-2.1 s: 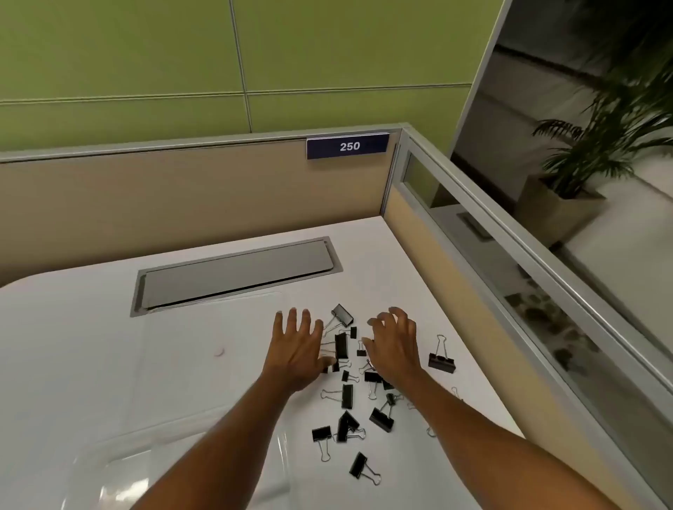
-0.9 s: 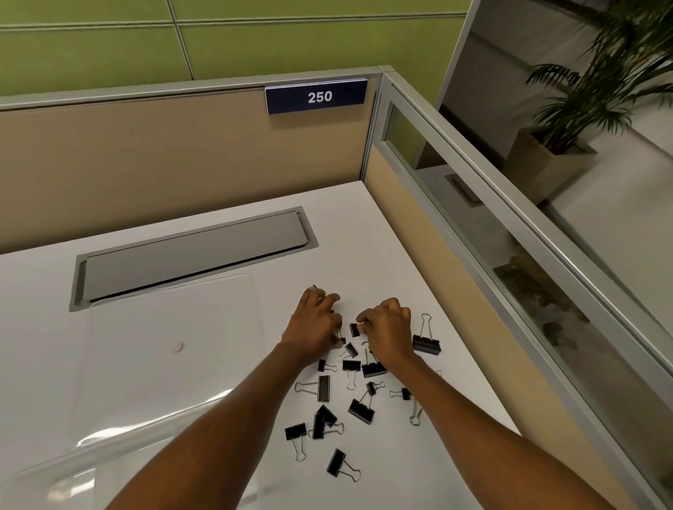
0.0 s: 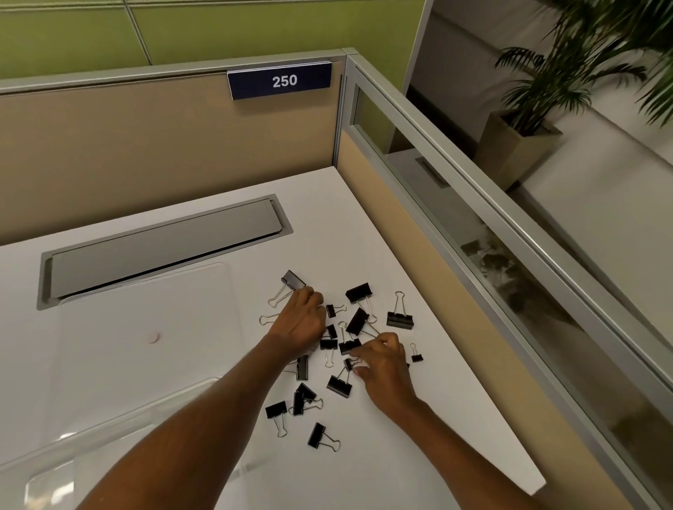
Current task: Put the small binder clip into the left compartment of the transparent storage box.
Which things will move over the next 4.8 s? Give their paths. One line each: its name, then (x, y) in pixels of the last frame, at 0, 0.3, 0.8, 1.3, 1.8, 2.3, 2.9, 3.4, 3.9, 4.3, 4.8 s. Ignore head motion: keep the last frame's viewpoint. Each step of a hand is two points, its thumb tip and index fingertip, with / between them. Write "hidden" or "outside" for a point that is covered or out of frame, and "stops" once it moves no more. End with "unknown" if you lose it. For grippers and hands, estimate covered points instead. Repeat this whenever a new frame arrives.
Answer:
small black binder clip: hidden hidden hidden (298, 322) (171, 389) (32, 483) (35, 493) stops
small black binder clip: (348, 364) (346, 363) (354, 342) (328, 334) (222, 389) (95, 465) (57, 489) (65, 480) (71, 472) stops
left hand: (310, 327)/(307, 319) (314, 325)/(308, 317) (325, 311)/(319, 309) (296, 327)/(297, 330) (172, 394)/(172, 391) (14, 497)/(17, 499) outside/(9, 500) (88, 440)/(75, 418) (248, 385)/(239, 356) (315, 367)/(311, 344) (367, 373)/(366, 347)
right hand: (356, 372)/(351, 353) (349, 378)/(344, 355) (352, 349)/(357, 338) (327, 332)/(325, 325) (218, 394)/(214, 390) (81, 483)/(74, 482) (33, 494)/(32, 474) (114, 431)/(115, 412) (279, 387)/(280, 369) (376, 374)/(375, 359) (431, 364)/(430, 354)

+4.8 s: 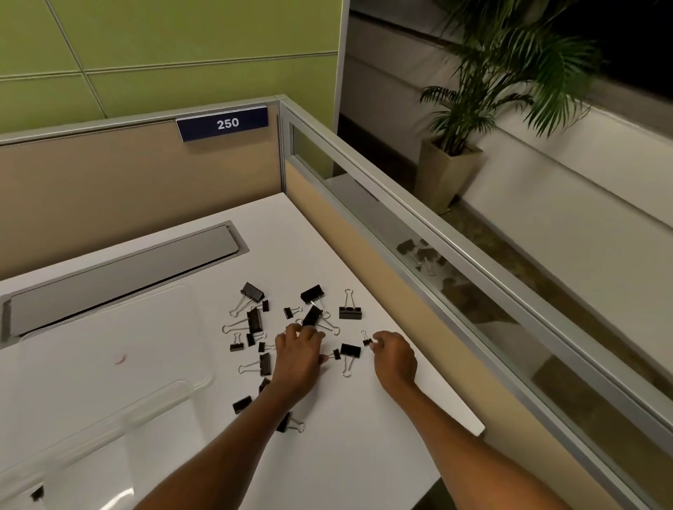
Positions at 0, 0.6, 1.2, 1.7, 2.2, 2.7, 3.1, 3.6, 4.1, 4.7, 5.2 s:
small black binder clip: (336, 354) (336, 354) hidden hidden hidden (93, 431) outside outside stops
small black binder clip: (367, 341) (366, 341) (367, 341) (364, 336) (290, 331) (143, 403) (46, 485) outside stops
left hand: (323, 359)/(320, 337) (330, 367)/(325, 357) (334, 368)/(329, 361) (326, 348)/(324, 347) (265, 344)/(260, 347) (82, 432)/(78, 442) outside outside (99, 429)/(74, 404) (205, 363)/(185, 338) (234, 347)/(218, 325)
right hand: (377, 343)/(377, 336) (367, 340)/(375, 336) (364, 342)/(372, 345) (363, 338)/(366, 340) (287, 337)/(292, 334) (138, 413)/(128, 419) (27, 501)/outside outside/(7, 507) (127, 408)/(134, 396) (248, 349)/(252, 345) (255, 343)/(263, 335)

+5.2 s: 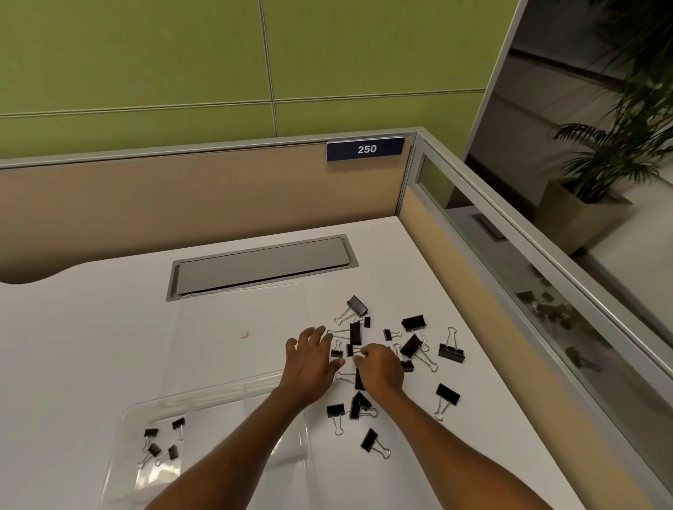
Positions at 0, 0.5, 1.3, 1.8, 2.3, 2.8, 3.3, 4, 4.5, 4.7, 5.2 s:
small black binder clip: hidden hidden hidden (221, 392) (164, 437) (168, 434) stops
left hand: (341, 354)/(329, 329) (340, 350)/(329, 327) (303, 354)/(292, 334) (195, 388)/(187, 378) (120, 437)/(125, 421) (222, 395)/(218, 380) (314, 365)/(305, 349) (346, 349)/(345, 330) (349, 351)/(347, 335) (350, 355)/(344, 341) (349, 358)/(345, 345)
right hand: (356, 355)/(363, 350) (359, 360)/(360, 358) (326, 351)/(335, 344) (207, 389)/(210, 401) (147, 430)/(157, 416) (234, 394)/(245, 380) (337, 371)/(344, 361) (397, 347)/(394, 338) (393, 350)/(385, 339) (393, 348)/(384, 339) (389, 350)/(387, 344)

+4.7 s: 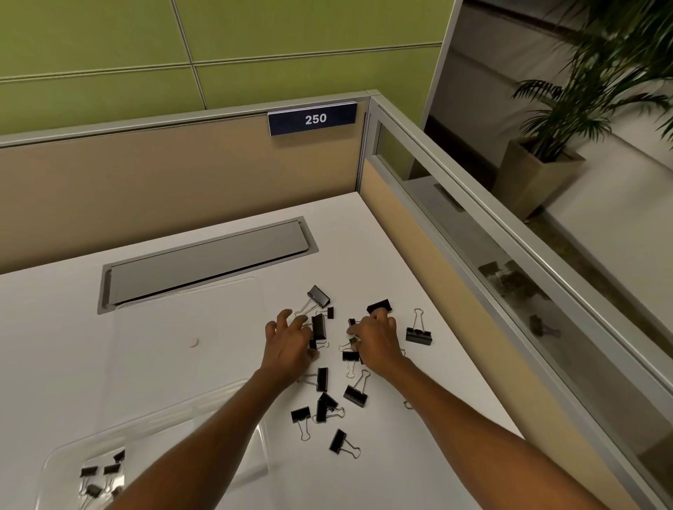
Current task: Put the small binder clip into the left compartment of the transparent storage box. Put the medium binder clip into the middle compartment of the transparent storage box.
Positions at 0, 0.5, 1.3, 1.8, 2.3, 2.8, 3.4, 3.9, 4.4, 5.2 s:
medium black binder clip: (312, 345) (315, 344) (283, 348) (175, 439) outside outside hidden hidden hidden hidden
medium black binder clip: (353, 342) (354, 340) (320, 338) (222, 421) outside outside hidden hidden hidden hidden
left hand: (313, 351)/(306, 337) (312, 355)/(307, 342) (282, 346)/(283, 344) (178, 441)/(176, 435) outside outside (153, 501)/(152, 483) (250, 399)/(248, 380) (292, 355)/(290, 335) (296, 358)/(290, 343)
right hand: (358, 339)/(349, 329) (355, 342)/(353, 335) (316, 343)/(321, 336) (218, 422)/(222, 418) outside outside (179, 488)/(181, 477) (279, 400)/(278, 404) (339, 337)/(343, 334) (352, 319)/(350, 308)

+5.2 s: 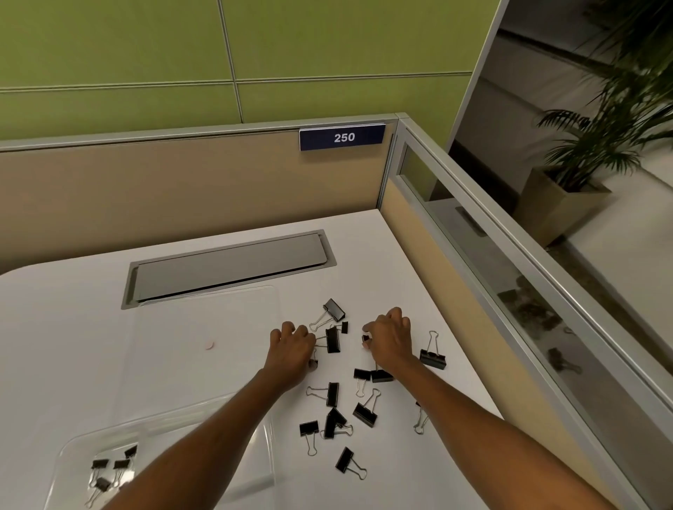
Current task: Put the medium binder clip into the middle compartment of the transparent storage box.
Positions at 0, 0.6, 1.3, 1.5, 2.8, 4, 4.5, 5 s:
medium black binder clip: (312, 364) (314, 365) (317, 363) (316, 364) (300, 348) outside outside outside
medium black binder clip: (366, 339) (364, 339) (359, 336) (355, 335) (333, 340) outside outside outside
left hand: (307, 370)/(302, 354) (307, 372)/(303, 356) (315, 360)/(322, 345) (311, 358)/(325, 343) (303, 345)/(308, 333) outside outside (216, 432)/(210, 399)
right hand: (367, 336)/(365, 324) (359, 343)/(367, 335) (351, 341)/(358, 335) (350, 340)/(353, 330) (331, 348)/(332, 340) outside outside/(128, 496) (234, 422)/(238, 398)

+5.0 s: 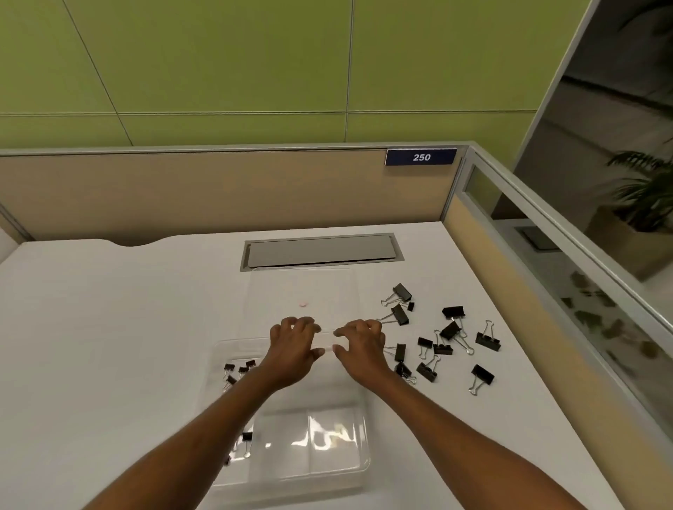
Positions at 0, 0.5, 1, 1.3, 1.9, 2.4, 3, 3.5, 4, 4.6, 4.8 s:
medium black binder clip: (411, 306) (411, 306) (411, 306) (412, 304) (414, 307) (381, 301) (272, 376) (236, 421) (243, 459) hidden hidden
left hand: (321, 347)/(317, 326) (378, 318)/(371, 298) (404, 314)/(395, 289) (408, 311)/(397, 289) (403, 306)/(389, 287) (365, 318)/(350, 294) (252, 368)/(241, 345) (228, 404)/(221, 377) (284, 390)/(275, 371) (371, 369)/(361, 352) (389, 365)/(378, 349)
right hand: (334, 343)/(336, 329) (394, 314)/(394, 307) (418, 301)/(417, 296) (410, 302)/(414, 299) (416, 307)/(417, 306) (377, 306)/(379, 303) (275, 370)/(271, 373) (232, 419)/(231, 415) (289, 405)/(292, 392) (391, 386)/(393, 383) (414, 382)/(414, 380)

